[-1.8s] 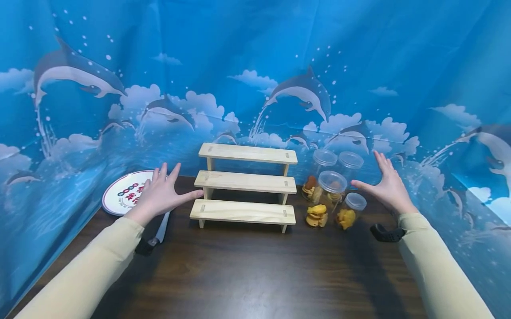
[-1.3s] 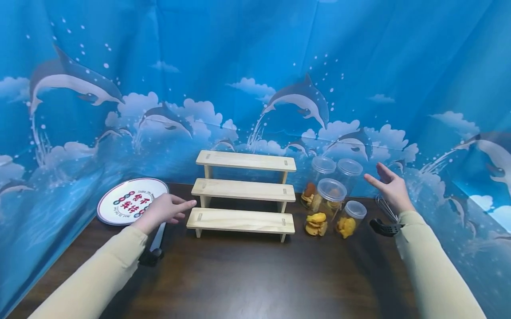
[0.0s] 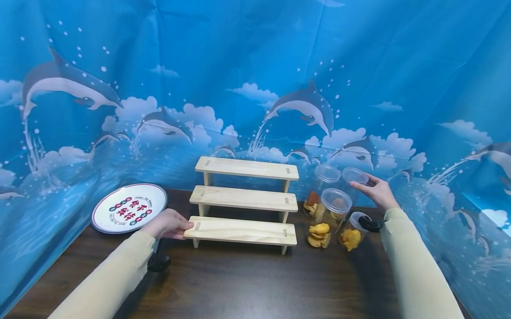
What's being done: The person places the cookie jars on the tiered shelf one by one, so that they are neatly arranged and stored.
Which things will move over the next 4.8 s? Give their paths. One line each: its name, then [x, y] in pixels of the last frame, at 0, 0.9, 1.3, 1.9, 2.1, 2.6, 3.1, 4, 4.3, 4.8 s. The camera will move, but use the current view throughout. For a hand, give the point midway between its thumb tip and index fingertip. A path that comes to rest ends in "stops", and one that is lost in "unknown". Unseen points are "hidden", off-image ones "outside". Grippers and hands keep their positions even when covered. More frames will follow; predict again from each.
tall clear jar of brown swirl cookies: hidden [364, 177] [369, 166] [361, 144] [345, 141] [315, 138] [288, 132] [254, 129] [240, 131] [237, 136]

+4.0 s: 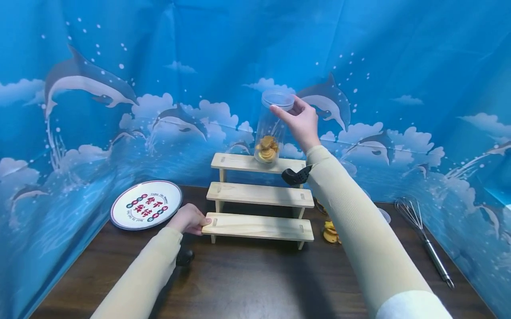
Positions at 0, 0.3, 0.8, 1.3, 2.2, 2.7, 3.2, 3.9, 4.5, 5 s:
tall clear jar of brown swirl cookies: [272, 126] [257, 127] [253, 132] stops
right hand: [274, 100] [259, 100] [253, 105] [252, 104] [277, 106] [315, 108] [355, 128] [360, 152] [352, 162] [346, 170]

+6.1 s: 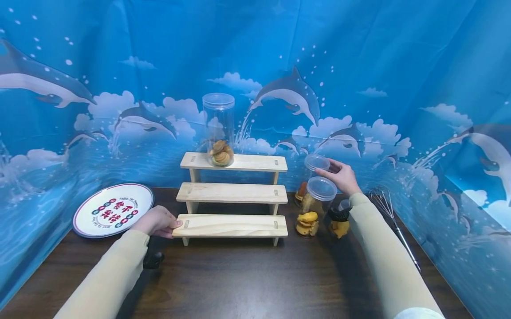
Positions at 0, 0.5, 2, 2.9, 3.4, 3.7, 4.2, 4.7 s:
tall clear jar of golden and reddish cookies: [310, 179] [314, 178] [316, 136] [271, 133] [264, 131] stops
right hand: [318, 165] [326, 161] [328, 112] [278, 107] [268, 106] [266, 105] [273, 104] [297, 123]

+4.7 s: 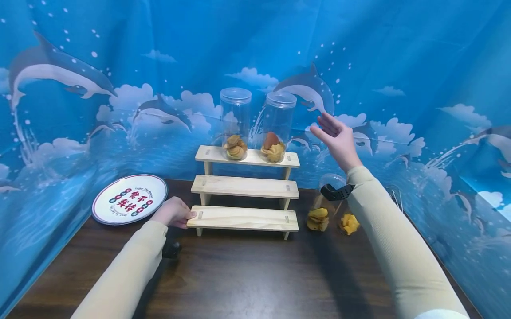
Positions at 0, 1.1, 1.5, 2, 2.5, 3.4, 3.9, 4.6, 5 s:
tall clear jar of yellow round cookies: [325, 205] [325, 205] [328, 203] [328, 203] [328, 204] [330, 190] [322, 179] [290, 172] [269, 168]
right hand: [313, 120] [333, 180] [333, 183] [332, 184] [333, 183] [340, 168] [332, 157] [298, 147] [275, 143]

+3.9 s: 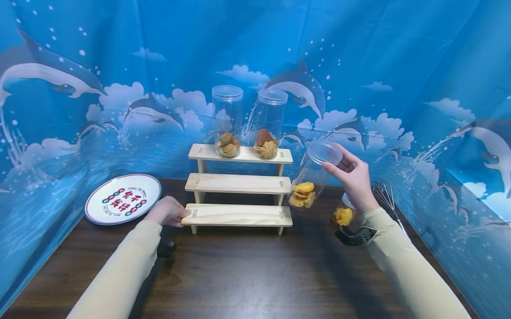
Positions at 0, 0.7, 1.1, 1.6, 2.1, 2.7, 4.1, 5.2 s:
tall clear jar of yellow round cookies: [313, 175] [283, 168] [261, 165] [236, 161] [228, 159] stops
right hand: [323, 153] [290, 144] [267, 140] [239, 137] [230, 133] [225, 130] [295, 161] [353, 197]

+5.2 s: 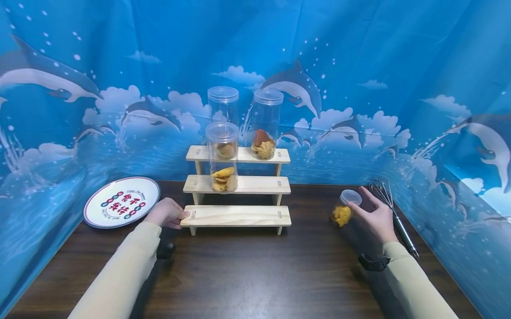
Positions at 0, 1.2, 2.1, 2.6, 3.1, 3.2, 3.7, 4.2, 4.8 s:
small clear jar of yellow cookies: [345, 207] [344, 207] [327, 184] [301, 171] [277, 168] [274, 167] [266, 168] stops
right hand: [351, 195] [344, 196] [330, 171] [304, 157] [278, 152] [274, 152] [265, 153] stops

